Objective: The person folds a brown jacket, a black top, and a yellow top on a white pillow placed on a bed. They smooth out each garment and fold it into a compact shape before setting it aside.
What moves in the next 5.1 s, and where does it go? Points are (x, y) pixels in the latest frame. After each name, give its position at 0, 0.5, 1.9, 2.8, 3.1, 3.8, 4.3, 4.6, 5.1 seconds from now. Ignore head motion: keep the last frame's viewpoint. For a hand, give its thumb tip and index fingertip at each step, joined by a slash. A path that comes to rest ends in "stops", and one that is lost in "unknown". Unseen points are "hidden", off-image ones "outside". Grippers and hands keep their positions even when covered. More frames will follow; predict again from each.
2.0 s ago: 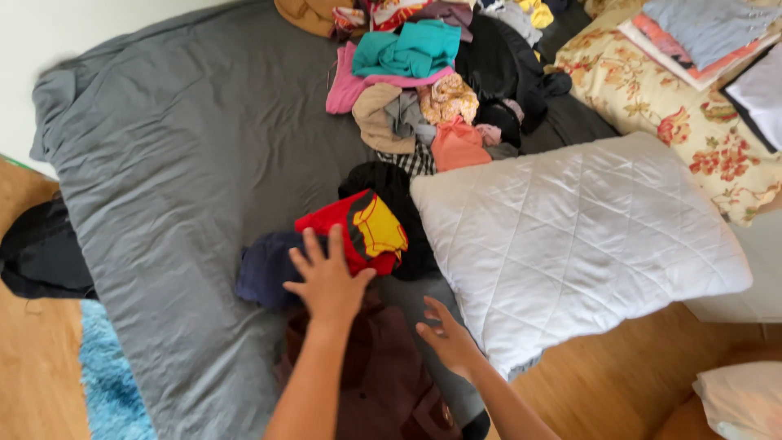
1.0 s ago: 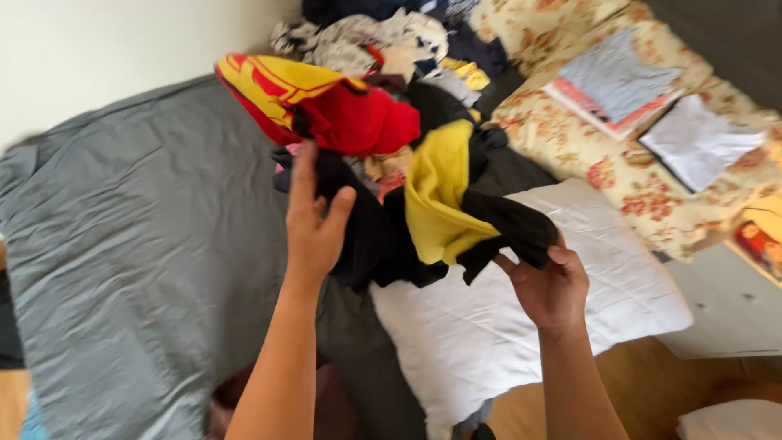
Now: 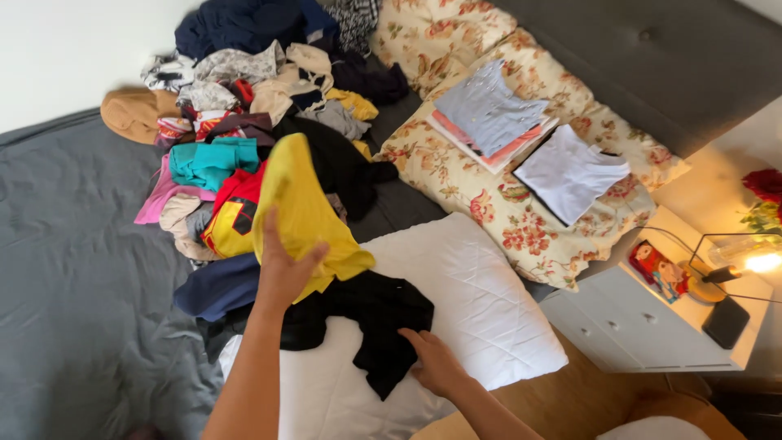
black top: (360, 315) (330, 245) (489, 276) (422, 312) (404, 292) (392, 313) (405, 305) (407, 292) (377, 204)
yellow top: (303, 220) (282, 202) stops
left hand: (318, 244)/(274, 208) (263, 208)/(257, 200) (252, 436)/(260, 419) (362, 402)/(341, 380) (411, 336)/(395, 312) (273, 362)/(237, 387) (251, 398)/(236, 416) (189, 352)/(196, 357) (147, 353)/(168, 354)
right hand: (415, 368)/(403, 327) (443, 310)/(432, 298) (599, 199)/(589, 195) (504, 299)/(489, 290) (404, 313)/(388, 294) (489, 225)/(490, 217) (488, 217)/(495, 219) (510, 158)/(509, 161) (557, 152)/(561, 159)

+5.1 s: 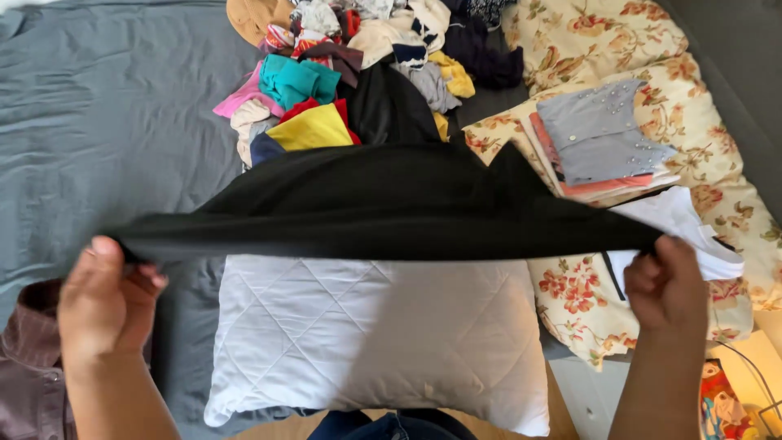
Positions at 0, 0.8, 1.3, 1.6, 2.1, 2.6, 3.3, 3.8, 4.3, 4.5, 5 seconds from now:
black top: (385, 205) (384, 271) (368, 281) (368, 282) (379, 286) (395, 282) (377, 286) (378, 287) (390, 285) (388, 279) (389, 293)
left hand: (105, 243)/(126, 253) (241, 307)/(240, 290) (250, 306)/(247, 294) (253, 294)/(245, 281) (462, 290)/(441, 293) (443, 311)/(453, 313) (452, 333)/(456, 317) (447, 322)/(450, 312) (343, 246)/(338, 229) (320, 230)/(309, 213) (281, 233)/(280, 223)
right hand: (666, 243)/(667, 253) (522, 315)/(531, 298) (439, 312)/(432, 278) (490, 288)/(501, 259) (499, 275)/(505, 273) (537, 305)/(535, 302) (514, 330)/(518, 306) (519, 334)/(523, 307) (495, 284)/(508, 266) (492, 274)/(505, 261) (463, 231)/(470, 227)

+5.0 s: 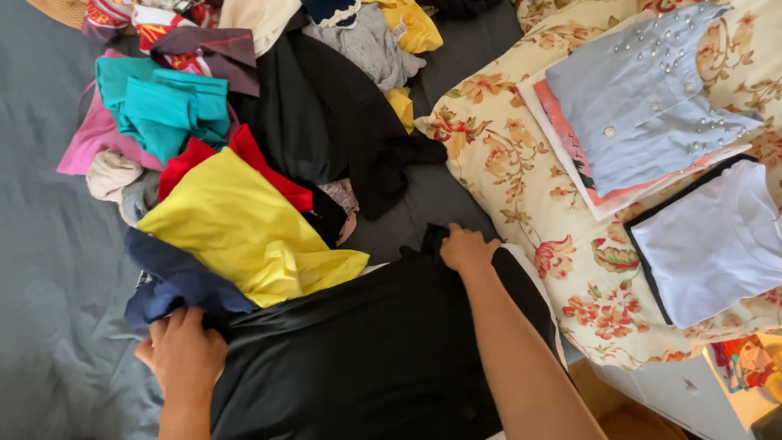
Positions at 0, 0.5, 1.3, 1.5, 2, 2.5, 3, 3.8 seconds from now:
black top: (373, 361) (369, 343) (354, 395) (355, 392) (354, 401) (345, 411) (373, 396) (383, 374)
left hand: (207, 329)/(202, 313) (194, 346)/(180, 338) outside/(167, 435) outside outside outside/(456, 423) (477, 378)/(461, 332) (519, 427)/(524, 373)
right hand: (445, 238)/(453, 225) (479, 240)/(484, 218) (552, 357)/(554, 348) (553, 369)/(552, 361) (558, 378)/(551, 369) (542, 368)/(540, 354) (540, 302)/(533, 299) (551, 280)/(553, 284)

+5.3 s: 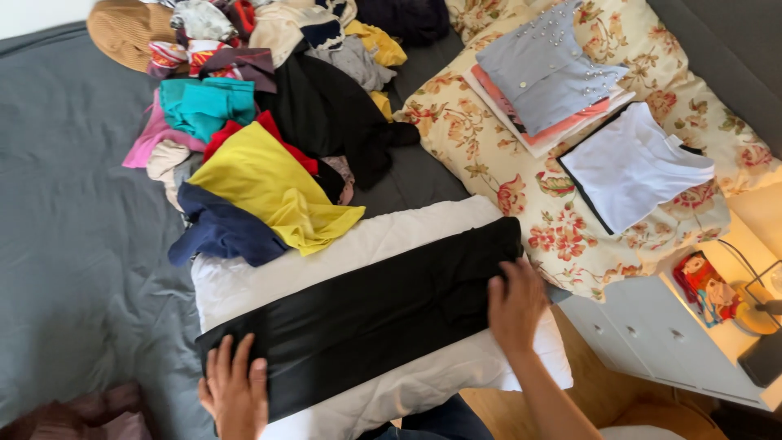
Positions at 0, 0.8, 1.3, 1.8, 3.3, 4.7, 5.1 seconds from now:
black top: (367, 318) (418, 307) (418, 313) (417, 319) (405, 334) (428, 312) (435, 334)
left hand: (262, 362)/(244, 340) (349, 348)/(333, 311) (336, 354)/(331, 333) (322, 347)/(298, 334) (351, 369)/(340, 339) (439, 380)/(445, 367) (398, 359)/(377, 333)
right hand: (493, 284)/(503, 266) (415, 306)/(394, 297) (412, 316)/(414, 289) (412, 326)/(425, 286) (450, 315)/(448, 285) (491, 283)/(453, 294) (468, 338)/(462, 316)

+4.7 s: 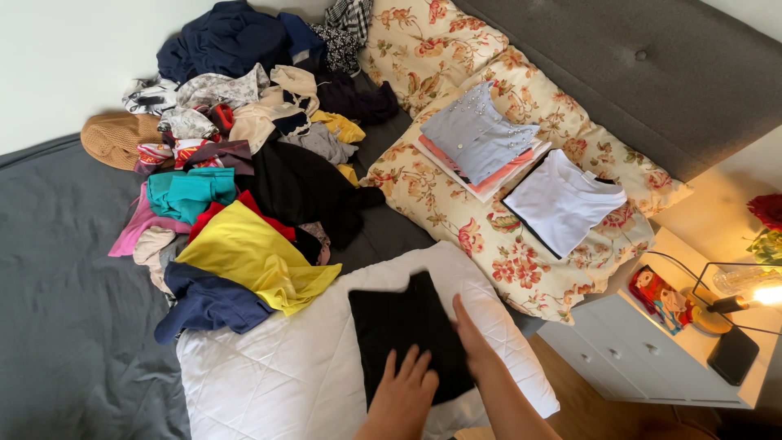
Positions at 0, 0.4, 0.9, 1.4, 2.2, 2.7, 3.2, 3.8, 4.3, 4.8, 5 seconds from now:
black top: (406, 336) (415, 355) (435, 343) (585, 180) (567, 184) (572, 206) stops
yellow top: (250, 255) (250, 255) (250, 255) (250, 255) (250, 255) (250, 255) (314, 271) (380, 365) (377, 360) (387, 379) (388, 366)
left hand: (424, 397)/(427, 383) (384, 385)/(362, 364) (408, 344)/(410, 323) (542, 183)/(552, 157) (507, 201)/(503, 178) (358, 309)/(345, 287) (345, 322)/(347, 308) (248, 332)/(235, 298) (349, 405)/(349, 381) (357, 397)/(352, 377) (366, 404)/(356, 406)
right hand: (457, 302)/(427, 319) (443, 353)/(437, 338) (466, 345)/(454, 326) (597, 215)/(597, 203) (559, 234)/(593, 220) (440, 323)/(438, 296) (390, 344)/(398, 299) (451, 411)/(405, 399) outside (378, 344)/(354, 327) (359, 386)/(326, 370)

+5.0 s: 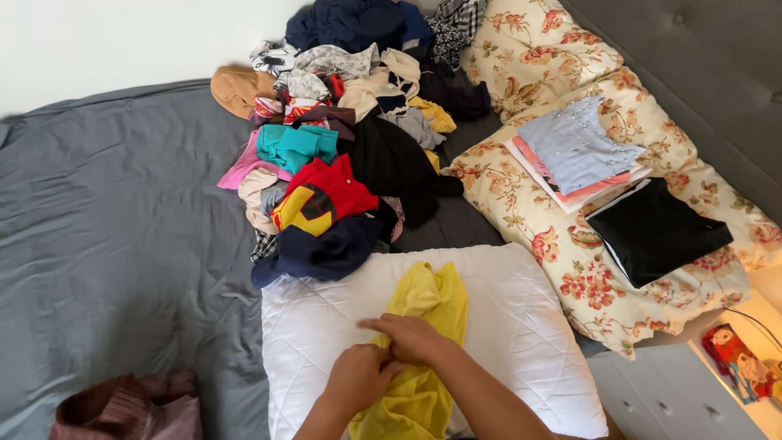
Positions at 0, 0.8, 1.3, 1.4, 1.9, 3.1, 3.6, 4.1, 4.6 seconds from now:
yellow top: (422, 342) (425, 329) (464, 231) (496, 222) (417, 329) (410, 326) (404, 323) (403, 305) (414, 287)
left hand: (398, 365)/(387, 365) (269, 280)/(268, 269) (296, 186)/(307, 154) (273, 209)/(296, 173) (262, 397)/(296, 391) (337, 384)/(350, 364) (264, 367)/(280, 354) (285, 311)/(283, 321) (262, 257)/(267, 256)
right hand: (394, 348)/(367, 325) (538, 346)/(539, 319) (702, 191)/(712, 179) (767, 193)/(781, 182) (577, 401)/(542, 382) (447, 417)/(476, 376) (558, 409)/(547, 387) (541, 296)/(547, 305) (596, 265)/(597, 267)

